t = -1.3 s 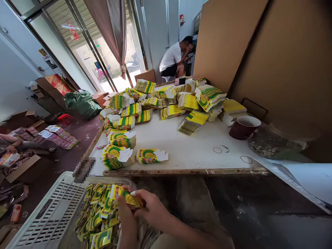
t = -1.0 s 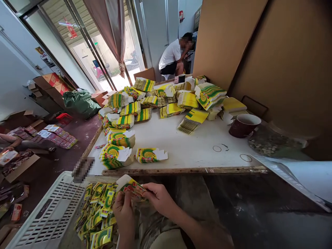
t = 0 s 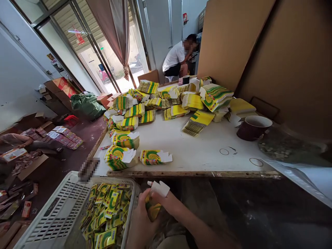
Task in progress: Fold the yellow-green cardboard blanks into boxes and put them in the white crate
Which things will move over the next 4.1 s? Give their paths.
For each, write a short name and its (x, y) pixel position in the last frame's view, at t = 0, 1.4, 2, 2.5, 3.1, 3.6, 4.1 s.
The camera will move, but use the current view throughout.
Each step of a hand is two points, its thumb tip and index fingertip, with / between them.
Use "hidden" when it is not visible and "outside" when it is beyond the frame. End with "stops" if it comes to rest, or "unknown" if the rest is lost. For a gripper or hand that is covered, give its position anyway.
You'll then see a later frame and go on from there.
yellow-green cardboard box: (153, 157) (153, 157) (146, 170) (133, 194) (150, 198) (154, 198) (148, 197)
left hand: (156, 212)/(150, 190) (116, 214)/(102, 201) (148, 204)/(144, 184) (128, 197)/(131, 190) (156, 208)/(148, 186) (158, 212)/(153, 192) (149, 210)/(144, 192)
right hand: (151, 193)/(146, 185) (154, 170)/(153, 159) (155, 180)/(154, 165) (144, 206)/(144, 202) (153, 195)/(153, 180) (149, 202)/(145, 186) (155, 201)/(145, 194)

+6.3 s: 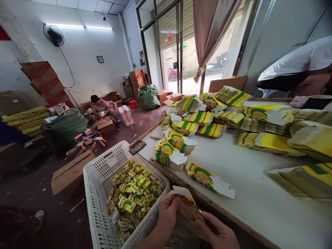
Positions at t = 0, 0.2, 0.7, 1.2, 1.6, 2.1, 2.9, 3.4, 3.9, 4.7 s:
yellow-green cardboard box: (187, 205) (199, 213) (199, 221) (191, 221) (189, 215) (185, 211) hidden hidden hidden hidden
yellow-green cardboard box: (205, 178) (205, 178) (205, 178) (205, 178) (205, 178) (205, 178) (201, 172) (173, 197) (183, 198) (193, 220)
left hand: (182, 198)/(187, 201) (181, 219)/(184, 186) outside/(196, 205) outside/(190, 204) (190, 235)/(189, 207) (184, 228)/(183, 203) (178, 216)/(180, 205) (167, 188)/(178, 188) (179, 196)/(180, 193) (187, 235)/(191, 204)
right hand: (195, 219)/(194, 215) (213, 224)/(206, 219) (201, 211)/(192, 205) (193, 226)/(186, 211) (196, 224)/(190, 218) (186, 216)/(183, 200) (211, 186)/(208, 175) (180, 227)/(180, 199) (193, 208)/(190, 206) (190, 207)/(184, 198)

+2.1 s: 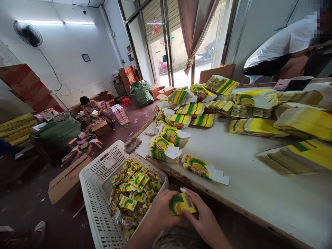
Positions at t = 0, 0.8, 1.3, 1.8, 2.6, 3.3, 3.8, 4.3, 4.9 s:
yellow-green cardboard box: (200, 167) (195, 163) (170, 192) (180, 190) (191, 211) (178, 204) (180, 199) hidden hidden
left hand: (184, 219)/(181, 195) (177, 209)/(178, 197) (162, 184)/(174, 182) (176, 190)/(177, 186) (186, 226)/(188, 196) (179, 214)/(179, 195) (178, 208)/(179, 187) (159, 198)/(156, 185) (187, 222)/(189, 205)
right hand: (184, 207)/(181, 193) (206, 175)/(202, 165) (178, 220)/(177, 192) (190, 199)/(187, 198) (187, 199)/(182, 190) (184, 212)/(176, 195) (185, 205)/(182, 186) (206, 173)/(204, 163) (210, 173)/(215, 163)

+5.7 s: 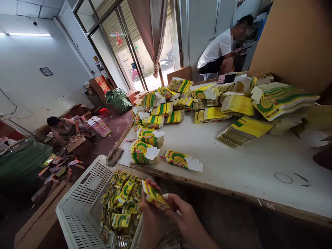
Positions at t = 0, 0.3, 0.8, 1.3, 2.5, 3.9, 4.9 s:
yellow-green cardboard box: (155, 195) (161, 192) (173, 207) (177, 206) (161, 199) hidden hidden
yellow-green cardboard box: (180, 160) (180, 160) (180, 160) (180, 160) (180, 160) (157, 188) (174, 206)
right hand: (166, 211)/(162, 204) (170, 200)/(167, 203) (179, 205)/(176, 192) unknown

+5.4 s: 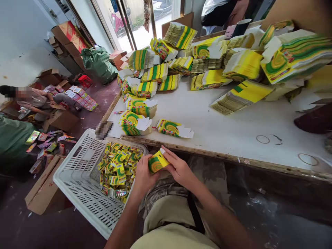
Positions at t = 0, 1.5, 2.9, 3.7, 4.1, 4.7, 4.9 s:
yellow-green cardboard box: (172, 128) (140, 162) (165, 170) (160, 166) (137, 155) hidden hidden
yellow-green cardboard box: hidden (172, 127) (172, 127) (172, 127) (172, 127) (147, 158) (138, 160)
left hand: (158, 170)/(153, 156) (132, 162)/(148, 152) (163, 176)/(162, 162) (161, 173)/(158, 159) (141, 161)/(132, 152) unknown
right hand: (164, 166)/(157, 153) (149, 185)/(150, 161) (162, 163)/(157, 157) (165, 171)/(161, 168) (167, 142)/(168, 129) (157, 166)/(157, 149) (147, 185)/(146, 161)

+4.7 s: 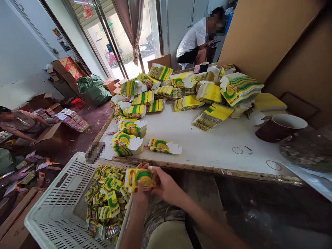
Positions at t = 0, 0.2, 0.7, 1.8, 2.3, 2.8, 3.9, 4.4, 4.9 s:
yellow-green cardboard box: (140, 179) (131, 181) (147, 178) (152, 185) (151, 186) (152, 185) (154, 175) (158, 181) (159, 178)
right hand: (151, 187)/(150, 168) (141, 209)/(140, 182) (157, 180)/(156, 183) (151, 196)/(147, 175) (158, 189)/(151, 182) (160, 188)/(155, 187) (158, 177)/(153, 164) (159, 180)/(158, 168) unknown

